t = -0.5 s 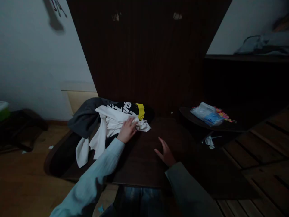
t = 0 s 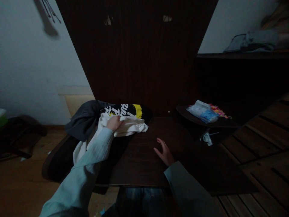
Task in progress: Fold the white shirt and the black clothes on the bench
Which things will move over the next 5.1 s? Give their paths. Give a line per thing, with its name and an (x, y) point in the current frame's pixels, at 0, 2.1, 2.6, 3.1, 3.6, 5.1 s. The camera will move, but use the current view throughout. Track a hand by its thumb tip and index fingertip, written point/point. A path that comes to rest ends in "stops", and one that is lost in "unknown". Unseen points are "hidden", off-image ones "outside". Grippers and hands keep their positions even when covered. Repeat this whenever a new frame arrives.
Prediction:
white shirt: (113, 128) hidden (161, 158) (159, 162) (155, 161) (149, 164)
plain black garment: (108, 154) (107, 137) (102, 139) stops
left hand: (123, 121)/(122, 122) (118, 134)/(119, 128) (149, 151)/(152, 141) (127, 133)/(128, 131) (132, 146)/(130, 147) (122, 141)/(122, 139)

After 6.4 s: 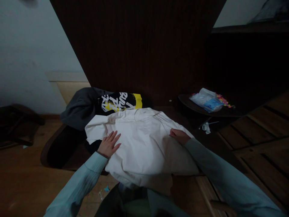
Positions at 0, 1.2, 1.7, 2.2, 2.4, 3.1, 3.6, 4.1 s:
white shirt: (142, 146) (147, 148) (145, 150) (144, 151) (144, 151) (142, 152) (139, 153) (141, 150)
left hand: (119, 144)/(119, 135) (138, 130)/(138, 125) (126, 124)/(123, 118) (129, 124)/(126, 116) (133, 128)/(134, 123) (113, 127)/(111, 118) (104, 120)/(101, 123) (106, 123)/(101, 126)
right hand: (170, 134)/(172, 137) (159, 132)/(162, 124) (177, 131)/(177, 130) (167, 119)/(168, 112) (153, 132)/(153, 124) (166, 127)/(169, 122) (144, 137)/(141, 128) (145, 123)/(144, 121)

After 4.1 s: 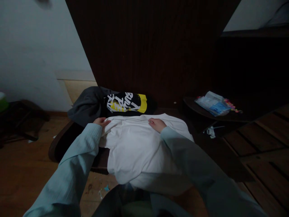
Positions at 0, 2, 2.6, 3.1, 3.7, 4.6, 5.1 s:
white shirt: (144, 151) (151, 154) stops
left hand: (111, 121)/(106, 124) (112, 142)/(114, 142) (117, 154)/(123, 143) (113, 152)/(117, 148) (108, 151)/(115, 149) (115, 143)/(116, 136) (119, 145)/(115, 144)
right hand: (150, 124)/(148, 122) (137, 130)/(135, 128) (146, 123)/(147, 122) (134, 118)/(133, 119) (128, 120)/(127, 111) (144, 135)/(147, 134) (148, 138)/(152, 136)

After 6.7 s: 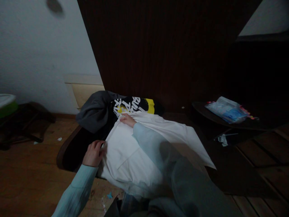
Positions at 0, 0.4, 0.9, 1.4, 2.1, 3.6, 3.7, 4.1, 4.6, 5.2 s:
white shirt: (151, 154) (150, 154) (152, 155) (152, 155) (149, 156) (147, 154) stops
right hand: (119, 120)/(119, 115) (164, 129)/(161, 127) (174, 140)/(172, 133) (155, 127)/(156, 121) (207, 155)/(205, 158) (187, 160)/(185, 156) (187, 161)/(189, 160) (182, 160)/(183, 158) (183, 155)/(180, 148) (185, 168)/(178, 161)

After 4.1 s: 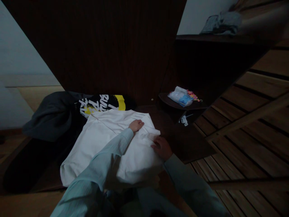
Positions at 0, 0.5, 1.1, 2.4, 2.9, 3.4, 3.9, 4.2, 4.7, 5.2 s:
left hand: (143, 123)/(143, 126) (139, 125)/(142, 125) (139, 127)/(141, 121) (138, 128)/(134, 128) (138, 128)/(135, 129) (140, 127)/(140, 127) (140, 124)/(139, 128) (143, 127)/(141, 128) (139, 124)/(136, 125) (137, 122)/(136, 122)
right hand: (152, 146)/(153, 144) (153, 141)/(150, 136) (154, 151)/(148, 147) (150, 115)/(149, 114) (161, 143)/(163, 143) stops

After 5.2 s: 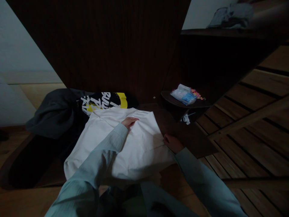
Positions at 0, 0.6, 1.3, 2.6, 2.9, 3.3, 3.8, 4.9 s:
left hand: (139, 119)/(138, 120) (141, 124)/(138, 126) (134, 134)/(140, 122) (130, 122)/(134, 120) (128, 126)/(132, 125) (127, 128)/(132, 125) (127, 128)/(130, 127) (147, 157)/(150, 148)
right hand: (164, 141)/(165, 142) (165, 140)/(166, 141) (150, 147)/(150, 149) (149, 150)/(147, 150) (150, 151)/(148, 148) (165, 147)/(161, 140) (169, 147)/(163, 143) (150, 124)/(151, 118)

